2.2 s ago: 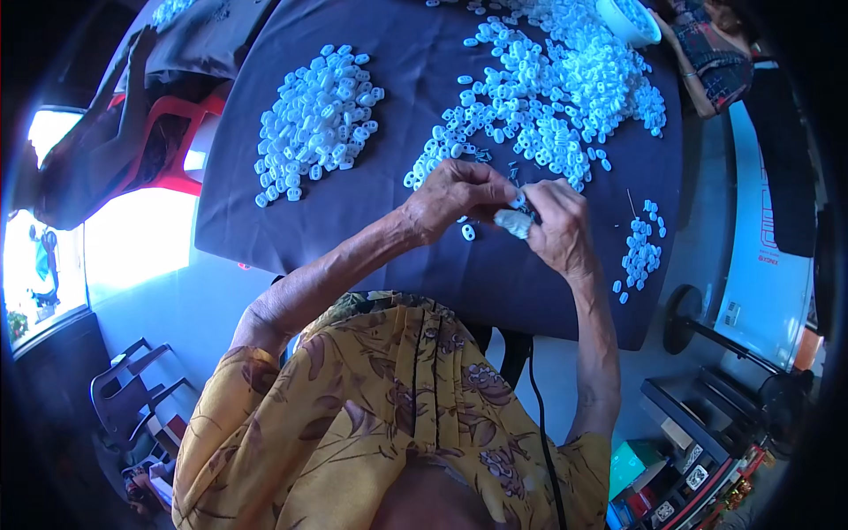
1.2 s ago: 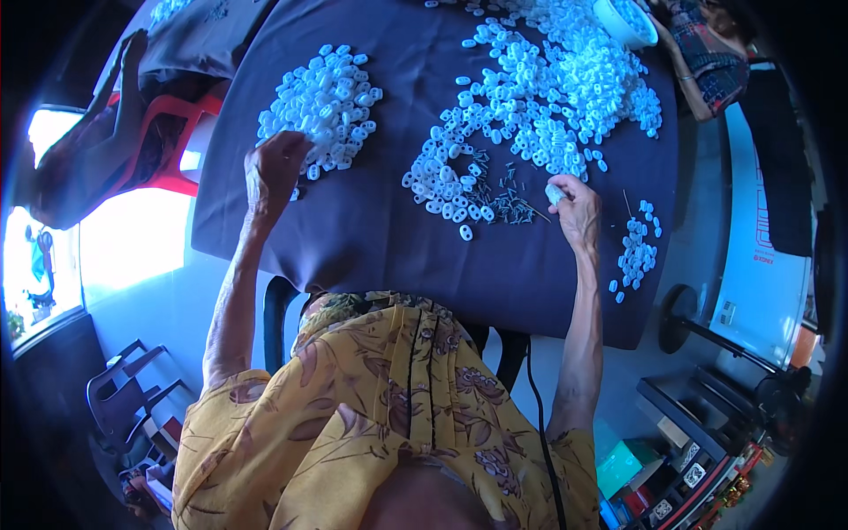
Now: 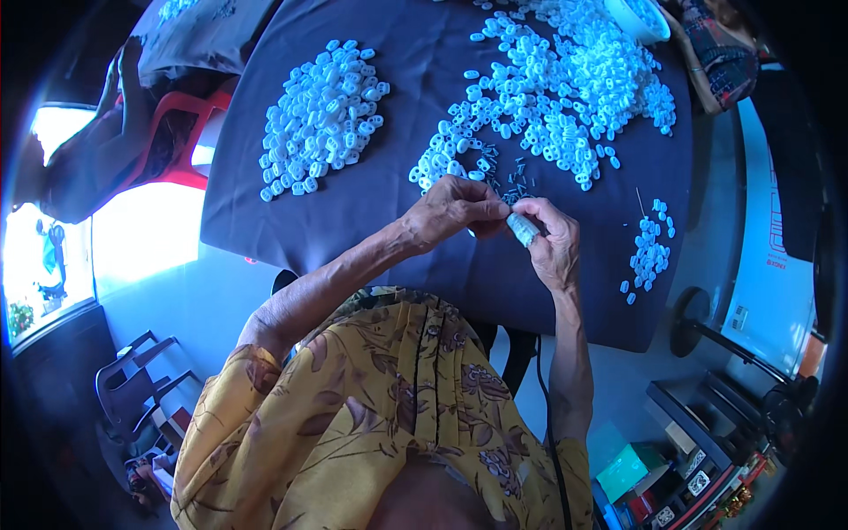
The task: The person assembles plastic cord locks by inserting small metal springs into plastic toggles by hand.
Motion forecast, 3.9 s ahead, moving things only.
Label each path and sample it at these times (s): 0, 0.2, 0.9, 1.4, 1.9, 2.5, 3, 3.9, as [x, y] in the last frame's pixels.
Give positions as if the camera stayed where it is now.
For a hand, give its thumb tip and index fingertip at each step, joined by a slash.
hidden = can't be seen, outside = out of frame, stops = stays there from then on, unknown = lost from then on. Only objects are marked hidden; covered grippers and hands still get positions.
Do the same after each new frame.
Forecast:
white plastic cord lock toggle: hidden hidden [533, 126] [548, 130] [547, 134] [553, 132] [550, 116] [546, 131]
left hand: [504, 206]/[500, 218] [488, 166]/[487, 162] [524, 127]/[526, 131] [541, 131]/[543, 133] [540, 137]/[539, 138] [547, 139]/[546, 139] [546, 122]/[547, 126] [535, 124]/[537, 131]
right hand: [517, 221]/[517, 211] [528, 219]/[526, 213] [567, 168]/[557, 158] [575, 155]/[570, 137] [574, 159]/[565, 136] [587, 169]/[569, 133] [579, 136]/[570, 114] [560, 146]/[553, 131]

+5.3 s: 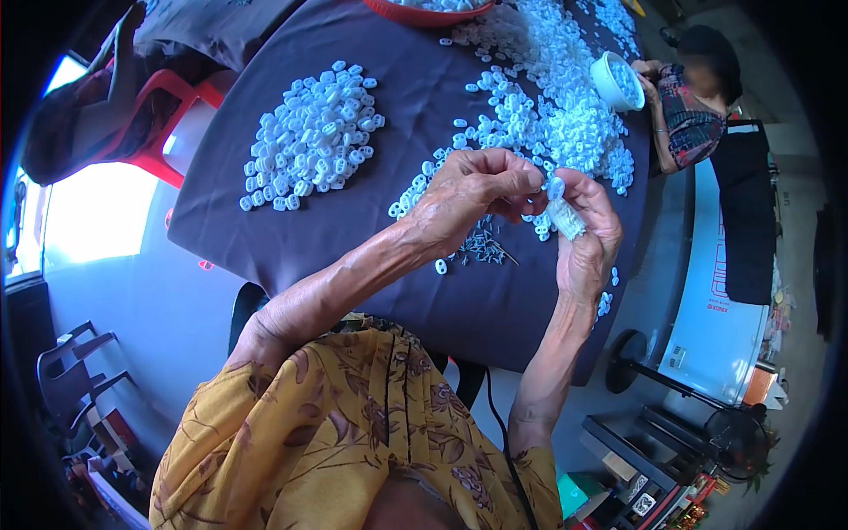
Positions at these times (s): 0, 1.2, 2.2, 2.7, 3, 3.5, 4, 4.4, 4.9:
white plastic cord lock toggle: [555, 188] [556, 182] [545, 183] [542, 189] [541, 195] [538, 197] [532, 194] [532, 193] [531, 204]
left hand: [537, 175]/[536, 182] [542, 179]/[539, 188] [536, 176]/[536, 189] [526, 170]/[533, 192] [535, 179]/[532, 192] [534, 181]/[533, 191] [530, 177]/[525, 189] [528, 176]/[522, 185] [529, 186]/[526, 203]
right hand: [563, 213]/[560, 173] [565, 202]/[562, 167] [546, 204]/[554, 168] [542, 210]/[554, 174] [541, 219]/[545, 177] [536, 221]/[546, 179] [540, 213]/[542, 201] [532, 217]/[545, 193] [533, 219]/[538, 189]

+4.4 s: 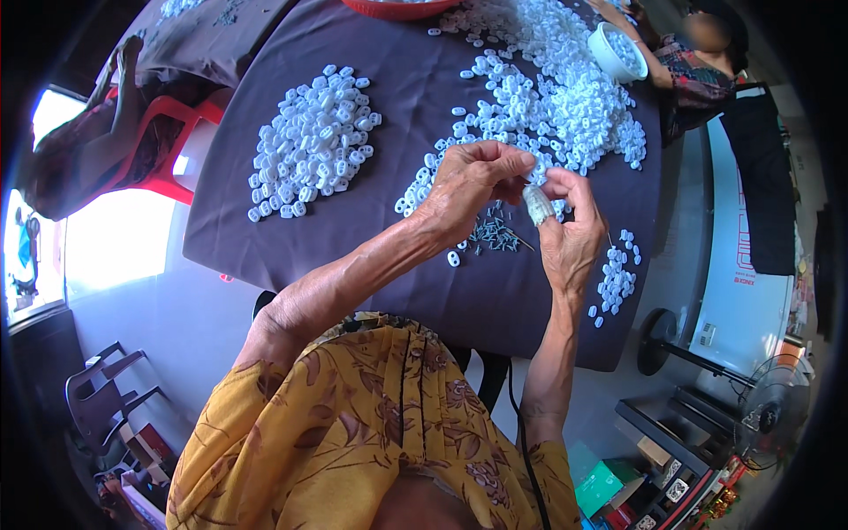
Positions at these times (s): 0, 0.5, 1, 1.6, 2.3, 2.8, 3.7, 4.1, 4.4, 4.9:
white plastic cord lock toggle: [535, 175] [536, 186] [535, 195] [538, 198] [535, 188] [556, 180] stops
left hand: [528, 157]/[524, 168] [532, 167]/[531, 186] [532, 181]/[529, 190] [531, 195]/[533, 202] [532, 192]/[529, 198] [543, 188]/[539, 195] [543, 196]/[538, 202] stops
right hand: [539, 200]/[549, 173] [541, 201]/[542, 169] [538, 209]/[542, 190] [544, 214]/[541, 187] [549, 202]/[544, 183] [567, 198]/[564, 174] [565, 202]/[561, 181] [568, 205]/[561, 179] stops

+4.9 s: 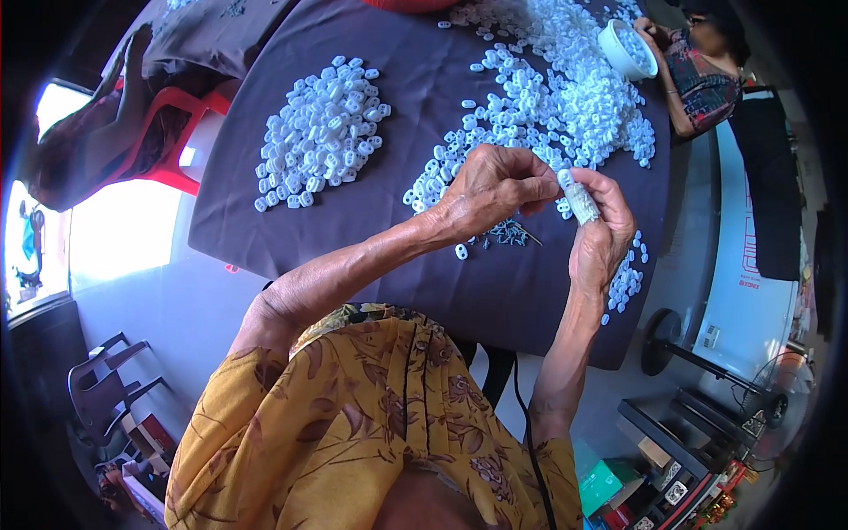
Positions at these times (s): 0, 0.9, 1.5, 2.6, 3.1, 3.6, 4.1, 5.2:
white plastic cord lock toggle: [564, 178] [556, 181] [555, 184] [551, 178] [546, 184] [547, 184] [548, 189] [536, 212]
right hand: [583, 204]/[575, 171] [572, 197]/[566, 174] [568, 198]/[563, 178] [555, 199]/[557, 172] [552, 203]/[555, 169] [555, 205]/[557, 177] [545, 205]/[556, 184] [538, 220]/[545, 218]

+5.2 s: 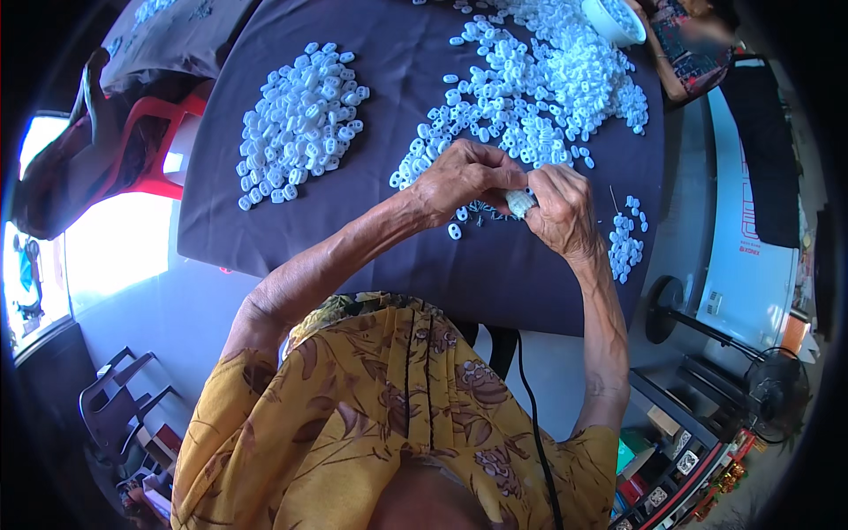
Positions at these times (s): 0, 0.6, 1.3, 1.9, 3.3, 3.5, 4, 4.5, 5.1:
white plastic cord lock toggle: [527, 185] [519, 171] [540, 156] hidden hidden hidden hidden hidden hidden
white oval two-hole toggle shell: [454, 231] [454, 231] [454, 231] [454, 231] [466, 182] [483, 162] [503, 180] [541, 164] [533, 165]
left hand: [522, 174]/[522, 185] [507, 155]/[514, 169] [522, 133]/[534, 152] [341, 119]/[341, 111] [464, 186]/[465, 180] [478, 168]/[480, 164] [500, 176]/[494, 181] [536, 153]/[536, 160] [534, 167]/[536, 159]
right hand: [530, 194]/[537, 191] [528, 187]/[530, 166] [560, 169]/[551, 149] [536, 187]/[532, 177] [537, 178]/[536, 169] [533, 178]/[533, 172] [521, 199]/[517, 184] [558, 168]/[552, 153] [575, 183]/[558, 158]

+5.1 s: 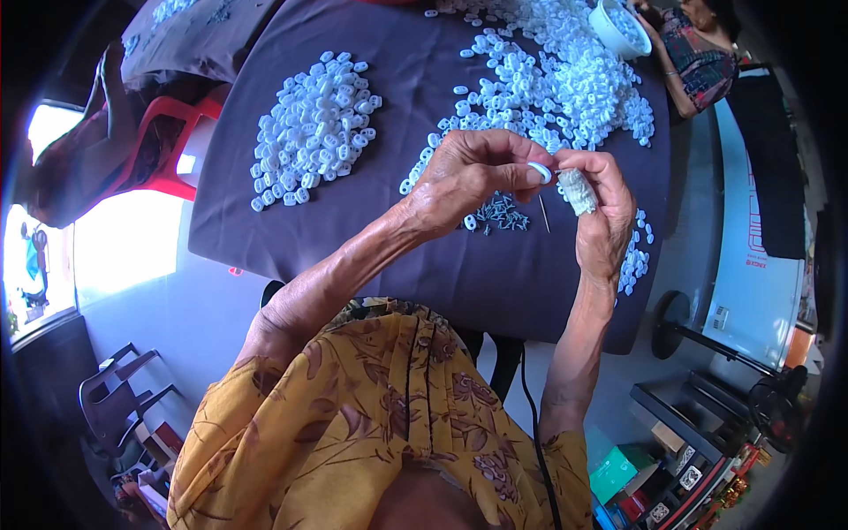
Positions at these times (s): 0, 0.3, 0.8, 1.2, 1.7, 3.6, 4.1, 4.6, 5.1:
white oval two-hole toggle shell: [539, 172] [503, 204] [463, 238] stops
left hand: [540, 174]/[542, 167] [502, 223]/[507, 218] [490, 177]/[494, 171] [472, 173]/[473, 168] [463, 190]/[464, 185] [529, 171]/[536, 171] [530, 174]/[534, 171] [532, 164]/[535, 164] [527, 164]/[530, 160]
right hand: [581, 191]/[563, 166] [584, 185]/[572, 169] [573, 197]/[563, 184] [563, 203]/[554, 192] [554, 202]/[546, 193] [565, 176]/[552, 162] [561, 180]/[551, 166] [562, 177]/[553, 161] [559, 173]/[547, 155]

